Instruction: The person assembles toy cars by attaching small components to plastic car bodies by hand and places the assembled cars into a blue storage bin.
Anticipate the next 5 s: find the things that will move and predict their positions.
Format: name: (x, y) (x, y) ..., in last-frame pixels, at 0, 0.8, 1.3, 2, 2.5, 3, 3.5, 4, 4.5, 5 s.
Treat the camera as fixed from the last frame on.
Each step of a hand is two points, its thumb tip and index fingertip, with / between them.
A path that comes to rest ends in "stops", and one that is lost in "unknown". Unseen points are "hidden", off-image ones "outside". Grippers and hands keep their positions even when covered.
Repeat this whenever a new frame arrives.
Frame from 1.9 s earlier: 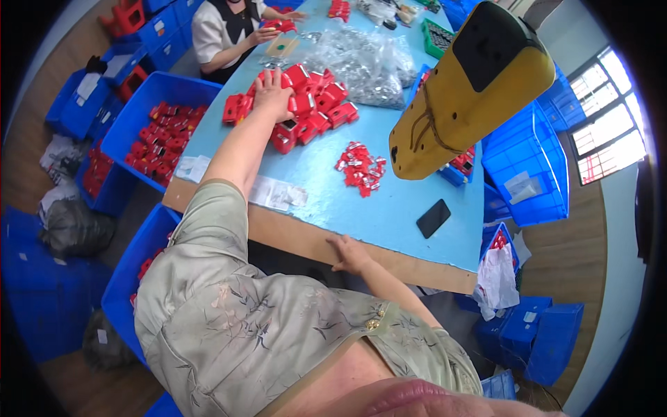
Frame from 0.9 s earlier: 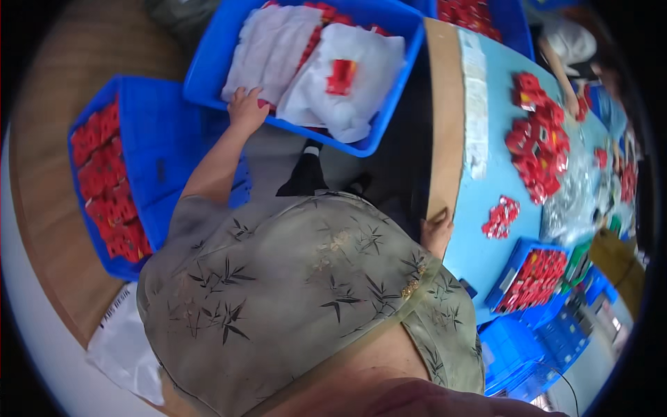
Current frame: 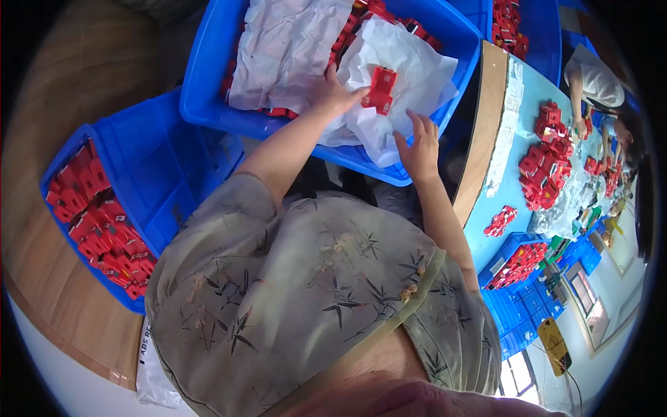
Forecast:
blue plastic bin of car bodies: (333, 75) (333, 75) (333, 75) (333, 75) (333, 75) (333, 75) (333, 75) (337, 58) (329, 57) (323, 59)
white paper sheet: (287, 50) (287, 50) (285, 46) (299, 41) (371, 61) (366, 79) (375, 88) (241, 35) stops
red toy car body: (380, 90) (380, 90) (380, 93) (392, 103) (399, 114) (398, 119) (388, 86) (225, 69) stops
left hand: (364, 89)/(330, 63) (351, 104)/(330, 71) (330, 68)/(312, 48) (308, 51)/(307, 40) (406, 96)/(405, 87) (403, 114)/(401, 100) (386, 146)/(391, 124) (277, 143)/(274, 143) (288, 140)/(277, 134) (225, 107)/(225, 101)
right hand: (401, 132)/(411, 110) (371, 57)/(364, 41) (386, 86)/(411, 73) (399, 95)/(402, 88) (396, 115)/(398, 108) (422, 104)/(419, 88) (409, 87)/(421, 72) (448, 36)/(465, 19) (429, 7)/(438, 3) (441, 40)/(451, 42)

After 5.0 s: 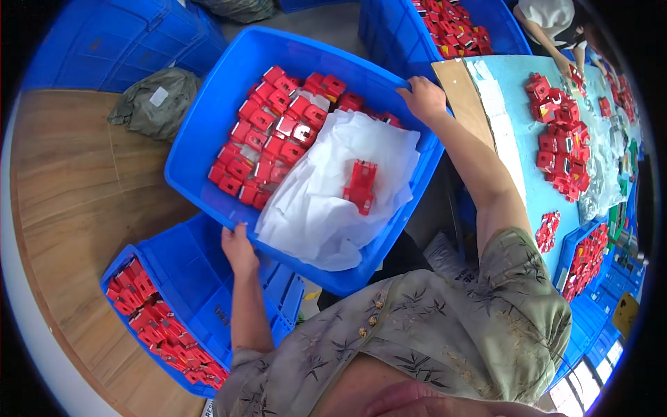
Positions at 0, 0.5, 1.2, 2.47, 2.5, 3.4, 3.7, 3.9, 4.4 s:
blue plastic bin of car bodies: (307, 158) (307, 156) (306, 165) (362, 158) stops
pair of red toy car bodies: hidden hidden hidden (329, 99) (334, 97) (345, 96) (341, 116) (378, 130) (459, 167)
left hand: (242, 222)/(242, 217) (211, 158)/(208, 152) (284, 265)/(278, 255) (346, 120)/(342, 92) (347, 118)/(343, 92) (345, 122)/(339, 101) (355, 141)/(331, 121) (393, 153)/(366, 128) (461, 179)/(457, 164)
right hand: (398, 90)/(410, 86) (399, 214)/(405, 214) (396, 114)/(412, 108) (437, 275)/(438, 271) (436, 279)/(437, 275) (536, 235)/(539, 230) (530, 231)/(529, 226) (527, 235)/(528, 228) (530, 243)/(531, 241)

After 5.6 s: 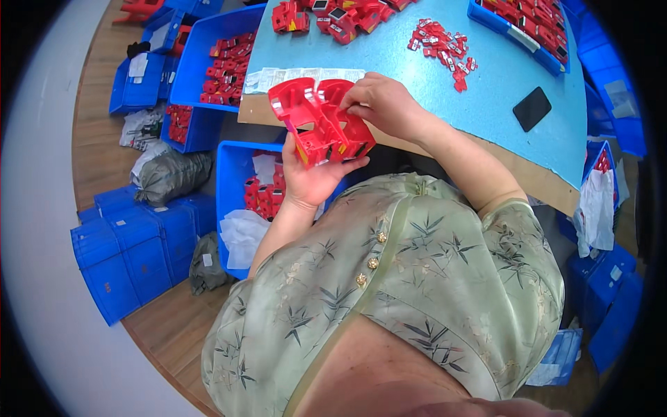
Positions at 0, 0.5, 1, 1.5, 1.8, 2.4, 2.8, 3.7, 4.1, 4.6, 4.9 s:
pair of red toy car bodies: (321, 120) (323, 136) (354, 118) (390, 101) (395, 97) (401, 62) (414, 68) (326, 107) (295, 149) (323, 161) (334, 150)
small red plastic component: hidden hidden hidden hidden hidden hidden (467, 63) (344, 86) hidden hidden hidden
left hand: (288, 130)/(333, 110) (298, 149)/(335, 129) (337, 123)/(360, 107) (371, 101)/(394, 95) (380, 91)/(402, 89) (378, 55)/(405, 58) (387, 58)/(413, 60) (303, 112)/(332, 94) (281, 154)/(308, 134) (303, 160)/(331, 143) (316, 146)/(342, 133)
right hand: (352, 108)/(348, 100) (347, 132)/(335, 112) (361, 110)/(358, 69) (403, 103)/(405, 61) (408, 100)/(408, 60) (468, 70)/(466, 57) (470, 67)/(468, 61) (331, 96)/(325, 87) (291, 140)/(262, 118) (316, 149)/(287, 113) (328, 139)/(306, 99)

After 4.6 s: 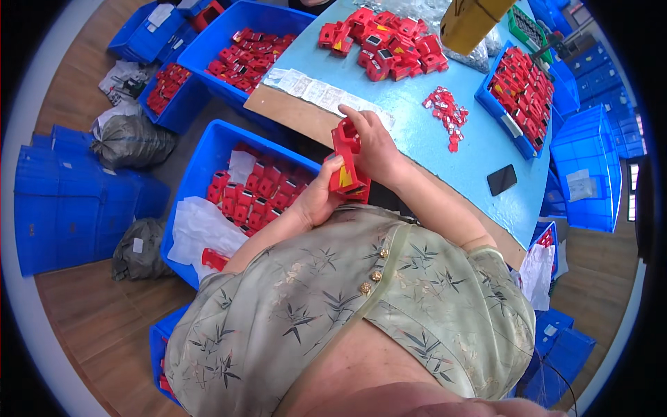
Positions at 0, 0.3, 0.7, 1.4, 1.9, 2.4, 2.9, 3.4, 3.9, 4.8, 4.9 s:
pair of red toy car bodies: (349, 162) (360, 156) (381, 147) (387, 2) (406, 35) hidden hidden hidden hidden hidden hidden
pair of red toy car bodies: hidden hidden hidden hidden hidden hidden (262, 178) (265, 176) (235, 172) (241, 212) (242, 211)
small red plastic component: hidden hidden hidden hidden hidden hidden hidden hidden (345, 135) (250, 185) hidden
left hand: (337, 152)/(357, 150) (349, 146)/(367, 146) (375, 131)/(390, 143) (395, 15)/(377, 0) (411, 26)/(398, 12) (316, 62)/(306, 51) (250, 205)/(238, 203) (278, 187)/(267, 177) (248, 182)/(237, 176) (229, 230)/(249, 205) (231, 228)/(252, 205)
right hand: (344, 150)/(342, 106) (355, 146)/(359, 103) (379, 138)/(378, 100) (450, 68)/(462, 53) (463, 105)/(468, 100) (447, 101)/(446, 98) (456, 96)/(457, 93) (437, 127)/(438, 124) (346, 132)/(341, 128) (261, 200)/(246, 189) (259, 192)/(236, 172)

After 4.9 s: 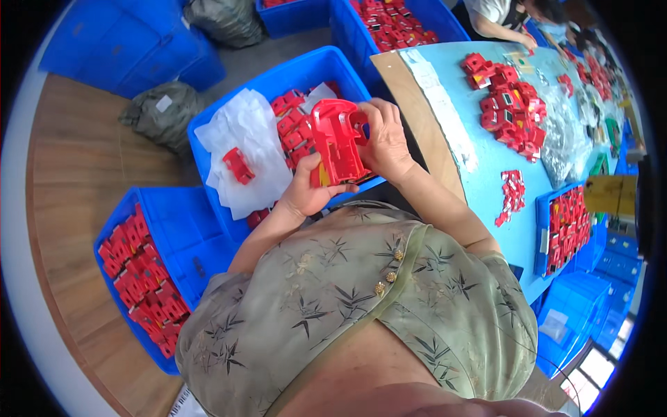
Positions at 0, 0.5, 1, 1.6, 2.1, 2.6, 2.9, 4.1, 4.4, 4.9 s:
pair of red toy car bodies: (339, 143) (385, 143) (433, 159) (478, 160) (465, 134) (414, 134) (384, 143) (309, 157) (284, 178) (296, 201)
small red plastic component: hidden hidden (517, 227) (500, 221) (503, 196) (462, 137) hidden hidden hidden hidden
left hand: (314, 150)/(347, 144) (363, 145)/(390, 140) (425, 149)/(437, 157) (469, 140)/(473, 157) (445, 115)/(466, 131) (390, 127)/(417, 131) (371, 138)/(394, 141) (304, 166)/(333, 160) (275, 188)/(306, 174) (298, 208)/(309, 191)
right hand: (357, 138)/(357, 105) (387, 139)/(406, 101) (428, 157)/(451, 137) (493, 218)/(498, 216) (496, 197)/(496, 193) (424, 132)/(426, 122) (385, 140)/(383, 130) (302, 153)/(280, 102) (279, 170)/(244, 128) (292, 197)/(252, 162)

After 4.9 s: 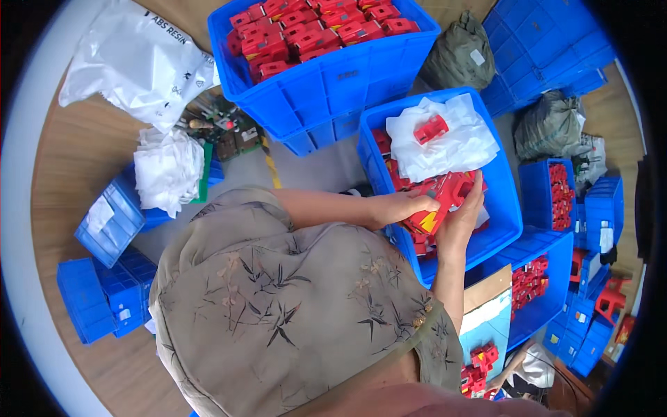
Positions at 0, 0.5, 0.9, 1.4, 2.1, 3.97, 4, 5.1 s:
pair of red toy car bodies: (442, 202) (423, 133) (298, 6) (297, 11) hidden hidden hidden hidden
left hand: (437, 204)/(440, 211) (414, 140)/(419, 142) (306, 30)/(296, 10) (308, 27)/(306, 4) (365, 201)/(380, 191) (381, 269)/(394, 279) (375, 271)/(386, 281) (310, 301)/(313, 301)
right hand: (439, 197)/(482, 170) (432, 151)/(481, 132) (395, 129)/(409, 107) (401, 164)/(412, 154) (395, 261)/(410, 254) (262, 258)/(262, 262) (259, 258)/(259, 261) (245, 235)/(245, 239)

